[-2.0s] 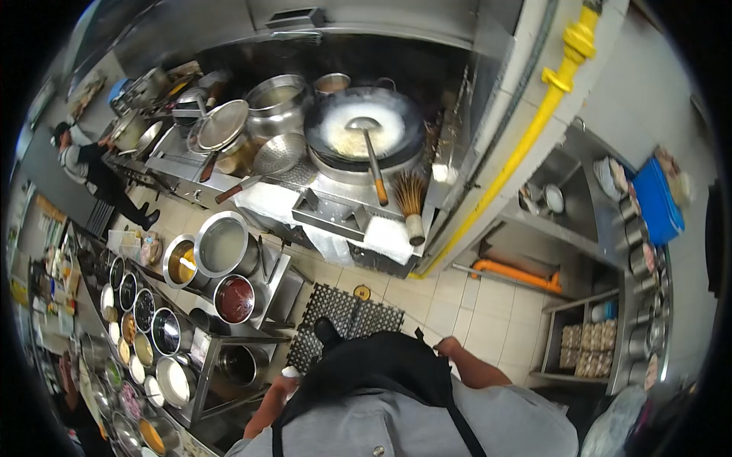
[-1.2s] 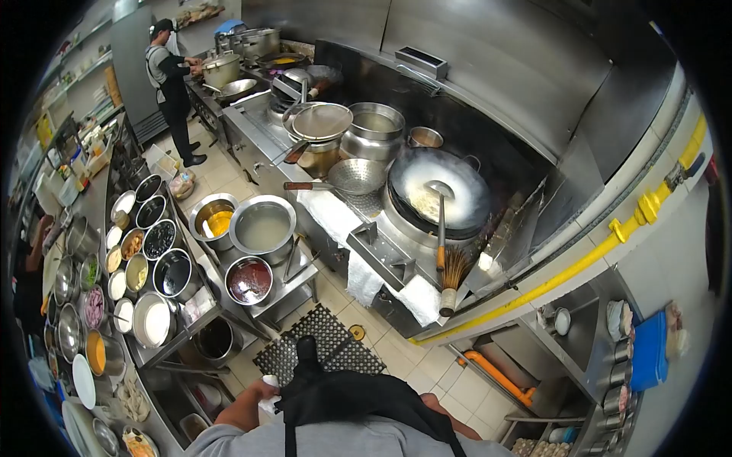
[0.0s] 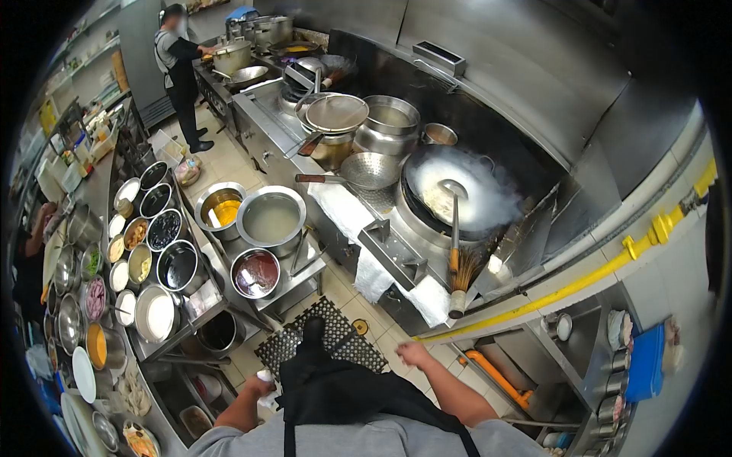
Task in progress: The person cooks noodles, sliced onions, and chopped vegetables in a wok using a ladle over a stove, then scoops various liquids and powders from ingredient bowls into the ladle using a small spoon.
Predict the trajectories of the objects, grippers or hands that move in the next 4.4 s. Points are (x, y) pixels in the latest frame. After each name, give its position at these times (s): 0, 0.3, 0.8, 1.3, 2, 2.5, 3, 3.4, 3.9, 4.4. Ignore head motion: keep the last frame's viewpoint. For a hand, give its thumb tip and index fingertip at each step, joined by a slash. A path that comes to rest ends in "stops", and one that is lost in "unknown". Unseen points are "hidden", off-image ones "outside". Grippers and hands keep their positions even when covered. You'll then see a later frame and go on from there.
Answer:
long steel ladle with wooden handle: (455, 215) (455, 215) (455, 215) (460, 211) (399, 127) (400, 132) (385, 175) (403, 183) (398, 184) (410, 173)
perforated steel skimmer with wooden handle: (368, 171) (368, 171) (368, 171) (368, 171) (371, 170) (372, 170) (369, 168) (370, 164) (374, 141) (388, 126)
bunched white cloth: (267, 387) (267, 388) (259, 328) (256, 242) (291, 171) (339, 181) (335, 188) (333, 198) (327, 179) (333, 166)
left hand: (277, 387)/(268, 381) (269, 376)/(268, 376) (263, 355)/(261, 358) (258, 244)/(251, 241) (293, 156)/(317, 164) (342, 169)/(352, 177) (341, 176)/(350, 185) (344, 192)/(345, 196) (336, 180)/(337, 180) (342, 166)/(342, 162)
right hand: (395, 352)/(398, 355) (350, 228)/(351, 223) (356, 166)/(358, 163) (447, 244)/(457, 242) (388, 123)/(387, 126) (403, 127)/(397, 130) (390, 178)/(391, 184) (416, 217)/(422, 205) (427, 241)/(434, 219) (432, 232)/(442, 211)

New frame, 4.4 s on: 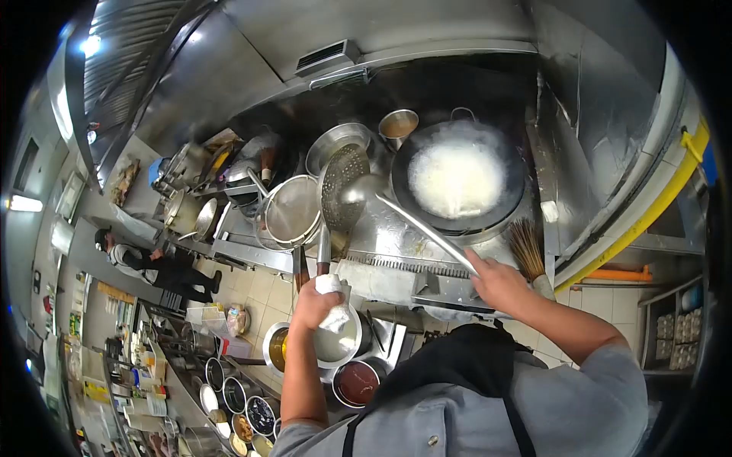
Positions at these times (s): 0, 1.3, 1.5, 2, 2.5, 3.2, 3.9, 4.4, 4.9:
long steel ladle with wooden handle: (406, 214) (459, 191) (465, 209) (470, 195) (490, 197) (480, 211) (483, 216) (475, 198) (490, 187)
perforated steel skimmer with wooden handle: (344, 189) (375, 231) stops
bunched white cloth: (333, 302) (333, 306) (316, 319) (338, 351) (354, 347) (362, 326) (356, 327) (388, 300) (427, 249)
left hand: (340, 296)/(337, 289) (327, 293)/(349, 288) (303, 308)/(320, 298) (322, 348)/(342, 337) (344, 346)/(362, 333) (350, 320)/(369, 313) (351, 323)/(365, 313) (385, 288)/(392, 286) (424, 231)/(434, 234)
right hand: (476, 284)/(469, 251) (470, 228)/(472, 232) (467, 246)/(472, 247) (479, 234)/(483, 236) (501, 243)/(502, 241) (502, 266)/(502, 246) (506, 265)/(504, 259) (490, 234)/(490, 236) (506, 261)/(513, 232)

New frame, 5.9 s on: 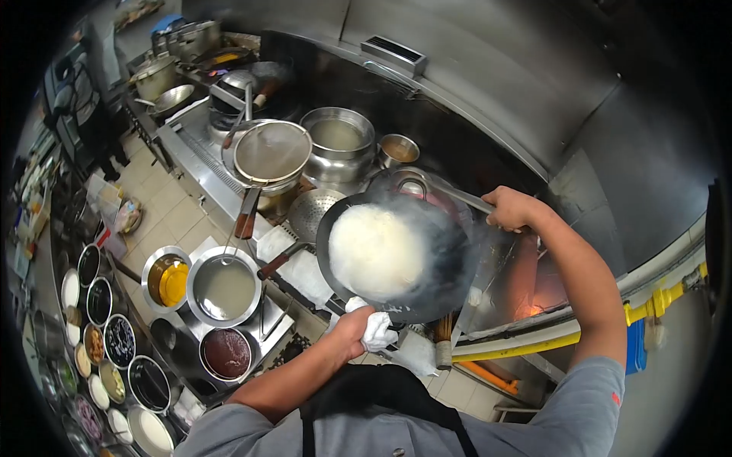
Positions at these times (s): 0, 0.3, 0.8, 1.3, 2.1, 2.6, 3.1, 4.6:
long steel ladle with wooden handle: (450, 192) (422, 188) hidden hidden (398, 186) (360, 220) (386, 224) (370, 140)
large black wok: (398, 256) (385, 260) (376, 242) (373, 224) (385, 242) (386, 248) (382, 247) (420, 225)
bunched white cloth: (375, 328) (366, 340) (357, 319) (332, 294) (389, 313) (400, 313) (401, 315) (382, 265)
pale noodles: (374, 251) (347, 249) (335, 234) (306, 213) stops
left hand: (377, 310)/(386, 311) (369, 319)/(377, 323) (357, 297)/(363, 300) (328, 270)/(333, 275) (389, 294)/(399, 298) (400, 291)/(411, 297) (405, 295)/(412, 299) (391, 253)/(390, 263)
right hand: (494, 220)/(486, 210) (473, 209)/(469, 201) (455, 176)/(453, 171) (431, 133)/(432, 133) (443, 206)/(446, 209) (389, 241)/(391, 244) (408, 252)/(413, 256) (374, 162)/(375, 165)

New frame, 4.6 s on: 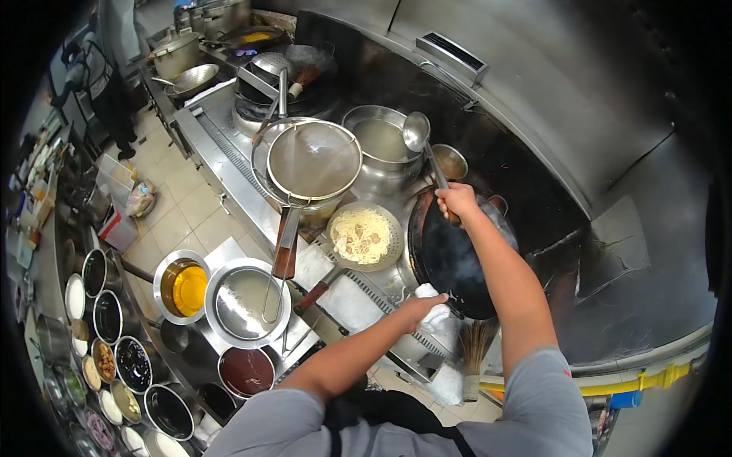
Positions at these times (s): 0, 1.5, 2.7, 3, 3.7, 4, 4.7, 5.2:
long steel ladle with wooden handle: (432, 161) (465, 273) (458, 263) (458, 263) (478, 285) (488, 294) (519, 295) (533, 326)
bunched white cloth: (432, 306) (325, 308) (320, 288) (323, 288) (317, 298) (393, 348) (465, 323) (427, 318)
pale noodles: (360, 236) (358, 233) (359, 221) (361, 223) (362, 243) stops
left hand: (445, 296)/(441, 304) (338, 303)/(341, 305) (349, 300)/(351, 299) (348, 304)/(349, 304) (310, 317)/(307, 286) (364, 324)/(377, 326) (454, 299)/(459, 307) (426, 305)/(418, 300)
right hand: (437, 191)/(439, 195) (444, 315)/(448, 297) (324, 242)/(326, 245) (322, 244)/(322, 245) (470, 351)/(490, 339) (489, 324)/(485, 329) (496, 366)/(507, 353) (513, 382)/(517, 370)

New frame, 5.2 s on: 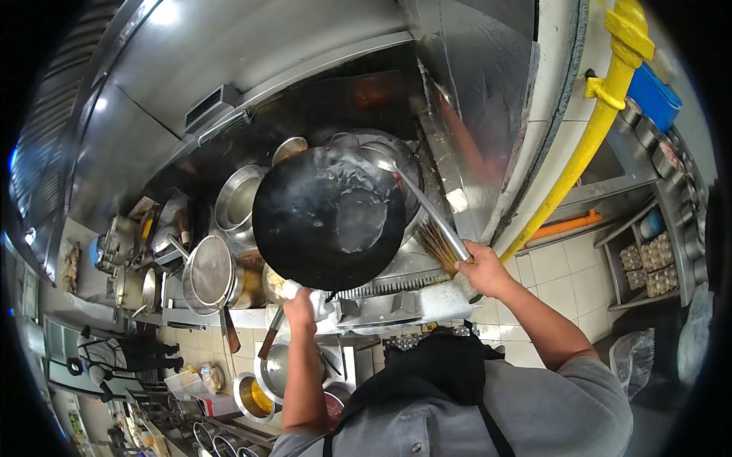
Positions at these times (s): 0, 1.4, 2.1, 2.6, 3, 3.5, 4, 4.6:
long steel ladle with wooden handle: (420, 197) (429, 217) (395, 157) (399, 199) (350, 225) (237, 420) (259, 423) (216, 430)
large black wok: (329, 219) (341, 219) (353, 193) stops
bunched white cloth: (307, 298) (299, 306) (356, 262) (325, 297) (317, 311) stops
left hand: (307, 287)/(310, 286) (307, 309)/(293, 301) (345, 255)/(351, 258) (326, 290)/(317, 297) (320, 312)/(292, 310) outside/(330, 450) outside outside
right hand: (459, 263)/(455, 247) (463, 295)/(468, 275) (450, 264)/(448, 251) (449, 263)/(448, 257) (420, 301)/(411, 292) (276, 430)/(275, 426) (281, 426)/(283, 426) (236, 427)/(235, 438)

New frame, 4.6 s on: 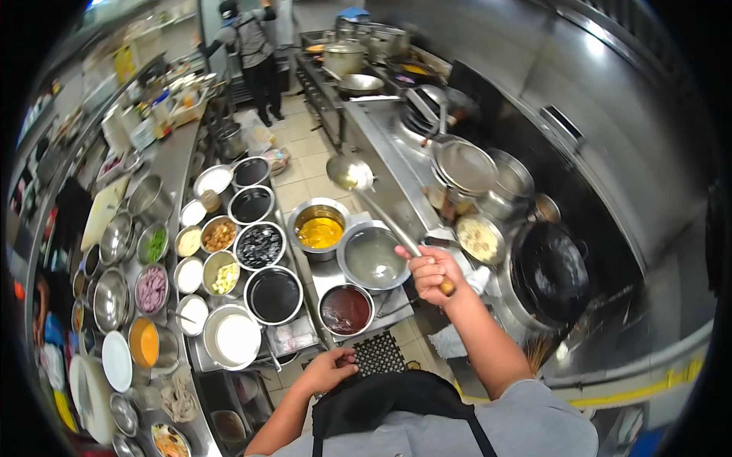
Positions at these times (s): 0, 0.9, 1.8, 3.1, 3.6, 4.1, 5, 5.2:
long steel ladle with wooden handle: (383, 216) (571, 298) hidden hidden (567, 300) (581, 304) (572, 297) (570, 299)
handful of sliced red onions: hidden hidden hidden (115, 260) (538, 230) (569, 279) stops
left hand: (355, 369)/(353, 354) (408, 408)/(396, 390) (145, 322)/(143, 315) (113, 259)/(110, 249) (523, 205)/(522, 212) (568, 258)/(563, 243) (554, 265)/(558, 255) (544, 300)/(548, 290)
right hand: (422, 248)/(402, 248) (560, 341)/(562, 330) (439, 323)/(444, 302) (455, 376)/(464, 361) (552, 340)/(561, 330) (564, 335)/(561, 334) (560, 329)/(561, 325) (558, 338)/(561, 332)

